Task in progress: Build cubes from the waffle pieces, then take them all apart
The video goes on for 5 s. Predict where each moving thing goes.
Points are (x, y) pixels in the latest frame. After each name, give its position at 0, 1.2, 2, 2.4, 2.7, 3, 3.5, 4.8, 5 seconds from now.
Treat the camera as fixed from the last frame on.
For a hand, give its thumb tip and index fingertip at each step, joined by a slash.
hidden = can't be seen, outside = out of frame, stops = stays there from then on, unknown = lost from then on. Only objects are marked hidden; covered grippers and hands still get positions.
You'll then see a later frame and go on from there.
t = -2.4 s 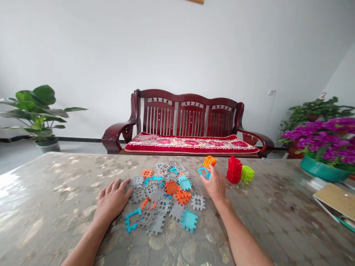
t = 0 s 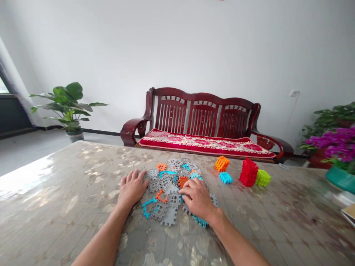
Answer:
blue waffle frame piece: (167, 174) (167, 174) (163, 176) (181, 163) (204, 177) (206, 178) (222, 173) (226, 175) (226, 175)
left hand: (146, 180)/(145, 172) (147, 180)/(145, 172) (146, 180)/(145, 172) (147, 180)/(147, 172) (151, 180)/(154, 173) stops
right hand: (184, 196)/(179, 196) (179, 174)/(172, 172) (167, 171)/(166, 172) (188, 163)/(183, 161) (212, 179)/(209, 175) (209, 183)/(207, 176) (220, 176)/(224, 169) (226, 180)/(236, 170) (225, 180)/(225, 169)

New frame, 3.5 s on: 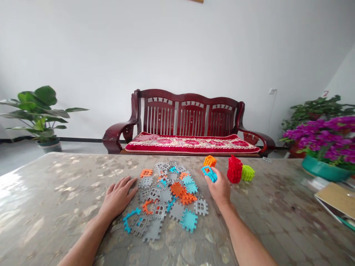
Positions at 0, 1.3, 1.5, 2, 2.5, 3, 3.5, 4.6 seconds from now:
right hand: (207, 176)/(211, 169) (214, 179)/(223, 168) (212, 179)/(212, 168) (183, 173)/(179, 170) (180, 169)/(182, 169) (179, 170)/(179, 168) (176, 170)/(177, 167) (173, 175)/(173, 169)

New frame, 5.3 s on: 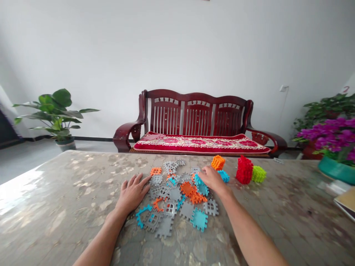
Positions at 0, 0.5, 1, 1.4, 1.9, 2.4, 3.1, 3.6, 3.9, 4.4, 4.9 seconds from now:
blue waffle frame piece: (198, 180) (201, 180) (223, 173) stops
blue waffle frame piece: (172, 181) (172, 181) (172, 181) (172, 181) (172, 181) (172, 181) (172, 181) (170, 180) (170, 178) (174, 184) (201, 173)
right hand: (201, 173)/(202, 172) (201, 182)/(202, 176) (223, 174)/(227, 169) (220, 177)/(229, 169) (225, 179)/(231, 168) (186, 195)/(181, 184) (177, 198)/(169, 194) (172, 182)/(163, 177) (173, 181)/(165, 177) (179, 189)/(168, 180) (202, 177)/(204, 167)

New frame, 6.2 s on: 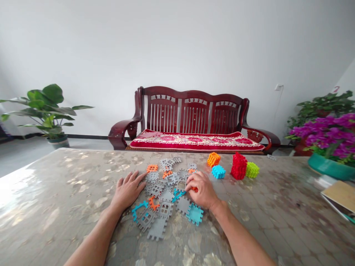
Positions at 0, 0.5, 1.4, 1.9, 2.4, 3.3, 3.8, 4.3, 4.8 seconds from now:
blue waffle frame piece: (140, 210) (140, 210) (137, 213) (153, 194) (200, 177) (218, 168) stops
left hand: (143, 182)/(146, 174) (143, 182)/(146, 174) (134, 178)/(139, 174) stops
right hand: (192, 188)/(187, 192) (168, 209)/(161, 197) (137, 222)/(136, 210) (154, 192)/(155, 192) (202, 175)/(201, 173) (215, 169)/(218, 163) (217, 170)/(222, 164) (192, 188)/(190, 179) (185, 190)/(183, 190)

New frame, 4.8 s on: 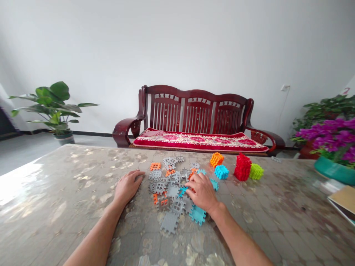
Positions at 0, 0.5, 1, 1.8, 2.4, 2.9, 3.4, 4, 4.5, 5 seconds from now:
blue waffle frame piece: (183, 191) (182, 189) (199, 169) (222, 168) stops
right hand: (188, 189)/(186, 189) (186, 189)/(187, 189) (207, 173)/(206, 175) (228, 173)/(228, 174) (227, 173)/(227, 175) (206, 179)/(204, 177) (196, 183)/(196, 174) (196, 176)/(197, 168) (202, 171)/(197, 167) (202, 170)/(195, 170)

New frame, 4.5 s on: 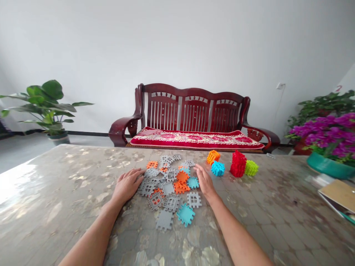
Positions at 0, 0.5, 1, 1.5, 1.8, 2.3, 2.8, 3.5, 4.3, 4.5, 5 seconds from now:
teal solid waffle piece: (193, 183) (193, 183) (193, 183) (193, 183) (193, 183) (193, 183) (191, 179) (200, 175) hidden hidden hidden
teal solid waffle piece: (186, 171) (186, 171) (186, 171) (186, 171) (186, 171) (186, 171) (186, 171) (186, 171) (186, 170) (185, 170) (197, 168)
right hand: (198, 168)/(194, 165) (198, 167)/(192, 168) (198, 167)/(192, 169) (198, 167)/(192, 169) (197, 168)/(193, 169) (201, 187)/(194, 175) (197, 182)/(192, 180) (200, 177)/(198, 170) (192, 175)/(186, 165) (190, 176)/(186, 165) (203, 166)/(200, 164)

